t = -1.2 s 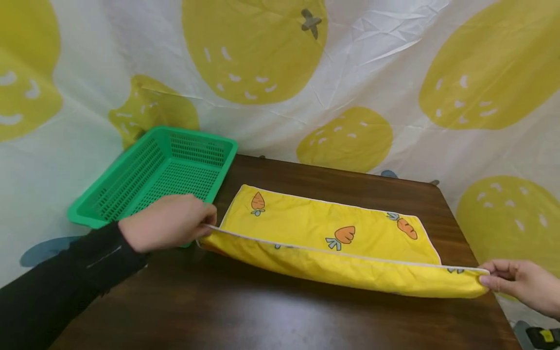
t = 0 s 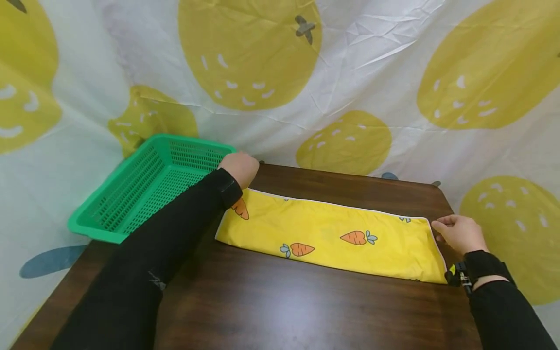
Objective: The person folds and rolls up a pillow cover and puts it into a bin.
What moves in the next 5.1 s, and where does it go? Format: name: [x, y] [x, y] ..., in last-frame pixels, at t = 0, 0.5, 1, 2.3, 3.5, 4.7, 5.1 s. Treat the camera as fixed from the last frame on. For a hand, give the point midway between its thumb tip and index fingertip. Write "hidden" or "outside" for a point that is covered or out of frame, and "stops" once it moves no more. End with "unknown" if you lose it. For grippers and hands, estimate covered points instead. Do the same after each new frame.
left hand: [247, 176] [250, 228] [238, 252] [255, 275] [256, 273] [246, 245] [253, 245]
right hand: [421, 220] [398, 246] [392, 266] [399, 223] [389, 215] [255, 284] [262, 290]

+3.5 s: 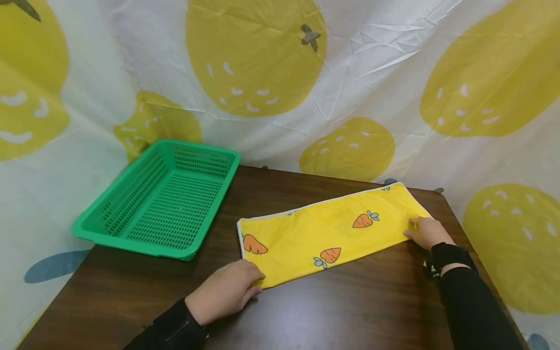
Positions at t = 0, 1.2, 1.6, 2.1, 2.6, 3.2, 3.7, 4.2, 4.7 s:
left hand: [259, 278] [250, 250] [257, 250] [258, 259] [254, 259] [254, 251] [256, 251] [261, 251] [254, 262]
right hand: [393, 221] [259, 290] [265, 296] [274, 304] [276, 289] [283, 294] [294, 311] [292, 297] [286, 303]

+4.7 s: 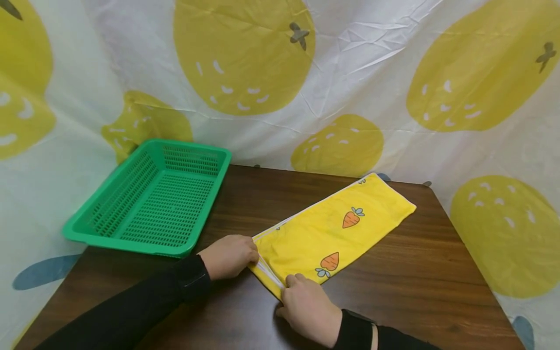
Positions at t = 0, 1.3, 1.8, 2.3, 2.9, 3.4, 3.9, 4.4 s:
left hand: [247, 259] [262, 254] [264, 257] [262, 260] [263, 263] [257, 267] [259, 261] [262, 255]
right hand: [279, 297] [293, 293] [291, 293] [298, 308] [302, 302] [301, 309] [305, 301] [303, 298]

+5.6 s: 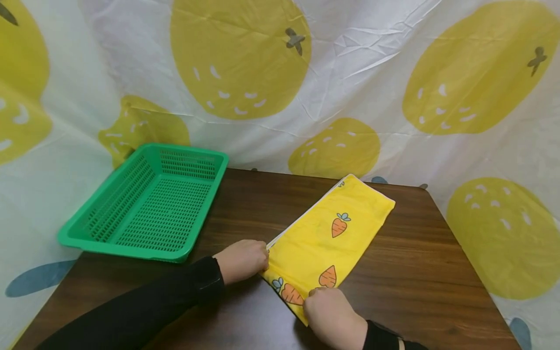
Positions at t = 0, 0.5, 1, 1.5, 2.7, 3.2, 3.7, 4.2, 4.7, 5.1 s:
right hand: [309, 305] [302, 309] [300, 301] [303, 303] [300, 311] [303, 304] [302, 314] [303, 309] stops

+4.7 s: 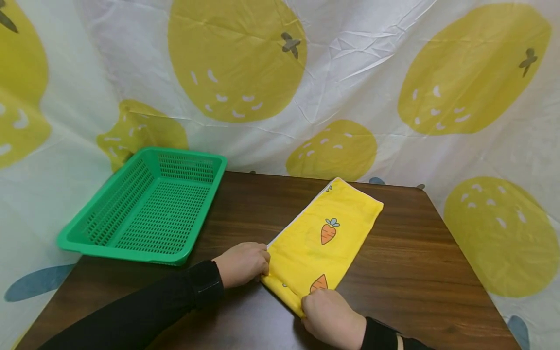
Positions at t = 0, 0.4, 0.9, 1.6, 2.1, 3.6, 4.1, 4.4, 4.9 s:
yellow carrot-print pillow cover: [320, 245] [318, 246] [315, 246] [309, 249] [309, 249] [305, 249] [297, 251] [292, 251] [288, 251]
left hand: [258, 268] [258, 270] [258, 275] [257, 282] [257, 282] [251, 285] [247, 303] [246, 308] [245, 307]
right hand: [302, 308] [303, 308] [303, 313] [305, 317] [305, 316] [307, 321] [306, 312] [309, 301] [307, 293]

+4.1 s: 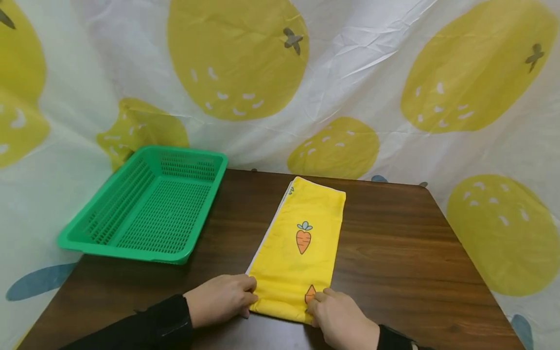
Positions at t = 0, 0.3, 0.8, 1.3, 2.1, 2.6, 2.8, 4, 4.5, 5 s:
left hand: [250, 302] [249, 307] [247, 306] [248, 288] [247, 296] [249, 297] [251, 296] [255, 291] stops
right hand: [309, 311] [312, 300] [309, 292] [312, 296] [311, 306] [312, 291] [311, 289] [311, 298] [312, 287] [310, 281]

